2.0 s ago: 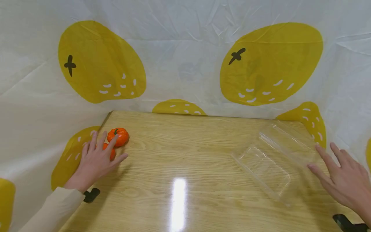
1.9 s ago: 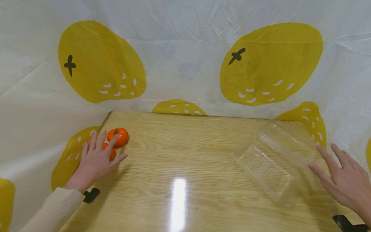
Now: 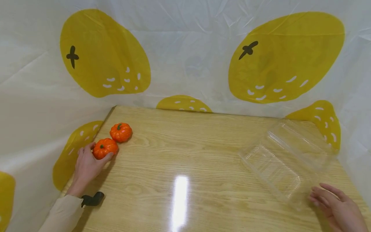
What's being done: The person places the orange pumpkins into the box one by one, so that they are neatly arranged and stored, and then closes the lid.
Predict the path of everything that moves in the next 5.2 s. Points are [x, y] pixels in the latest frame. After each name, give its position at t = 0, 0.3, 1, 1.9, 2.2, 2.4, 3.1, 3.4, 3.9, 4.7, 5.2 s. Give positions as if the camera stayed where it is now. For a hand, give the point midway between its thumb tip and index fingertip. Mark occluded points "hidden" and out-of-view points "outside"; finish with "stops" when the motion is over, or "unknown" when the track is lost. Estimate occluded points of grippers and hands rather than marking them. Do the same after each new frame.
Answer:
small orange pumpkin: [106, 149] [106, 149] [104, 147] [110, 141] [115, 140] [119, 140] [136, 137] [141, 137] [150, 138] [156, 139] [160, 140]
clear plastic clamshell box: [287, 160] [287, 160] [286, 160] [278, 159] [275, 159] [271, 158] [261, 157] [255, 157] [244, 155] [225, 152] [214, 152]
left hand: [105, 149] [105, 149] [103, 148] [110, 141] [115, 141] [120, 140] [135, 138] [140, 138] [149, 139] [156, 141] [160, 141]
right hand: [325, 187] [323, 188] [322, 188] [318, 182] [317, 180] [316, 178] [303, 174] [297, 172] [285, 167] [264, 161] [251, 159]

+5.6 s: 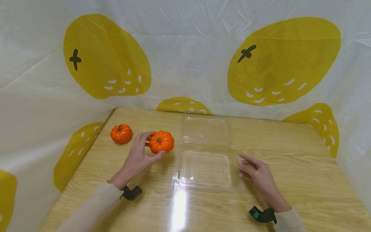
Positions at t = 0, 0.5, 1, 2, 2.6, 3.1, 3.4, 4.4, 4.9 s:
small orange pumpkin: [162, 142] [166, 143] [173, 144] [187, 145] [194, 148] [199, 150] [200, 151] [207, 156] [209, 159]
clear plastic clamshell box: [206, 152] [198, 151] stops
left hand: [163, 143] [168, 144] [175, 145] [190, 146] [198, 149] [203, 149] [205, 151] [213, 156] [214, 159]
right hand: [241, 160] [232, 159] stops

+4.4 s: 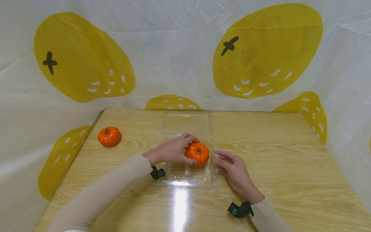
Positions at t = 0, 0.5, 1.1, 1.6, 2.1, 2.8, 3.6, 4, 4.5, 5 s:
left hand: [201, 154] [203, 156] [201, 153] [197, 146] [190, 141] [176, 135] [156, 129] [145, 127] [130, 123] [121, 123]

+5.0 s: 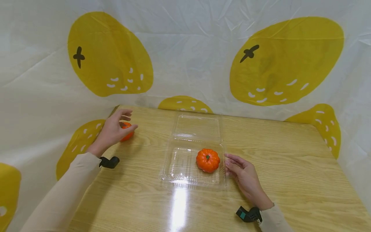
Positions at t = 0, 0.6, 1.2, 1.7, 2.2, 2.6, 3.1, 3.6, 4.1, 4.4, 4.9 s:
small orange pumpkin: [125, 131] [125, 131] [125, 131] [125, 131] [124, 130] [124, 131] [123, 131] [124, 131] [128, 131] [131, 131] [137, 132]
left hand: [138, 119] [128, 121] [124, 126] [124, 130] [124, 130] [125, 131] [123, 132] [123, 131] [128, 131] [131, 132] [137, 133]

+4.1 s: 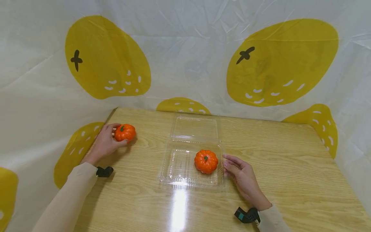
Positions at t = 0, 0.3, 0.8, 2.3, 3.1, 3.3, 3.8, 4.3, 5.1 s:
small orange pumpkin: [125, 133] [128, 133] [134, 134] [154, 137] [163, 140] [166, 141] [173, 146] [177, 149] [181, 153]
left hand: [126, 133] [129, 134] [135, 135] [156, 138] [165, 142] [167, 143] [174, 148] [179, 151] [184, 154]

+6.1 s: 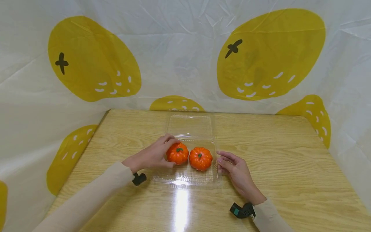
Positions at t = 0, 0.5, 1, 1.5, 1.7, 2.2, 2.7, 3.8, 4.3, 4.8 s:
left hand: [181, 154] [182, 156] [182, 154] [180, 150] [179, 148] [175, 139] [169, 130] [164, 122] [166, 120] [168, 123]

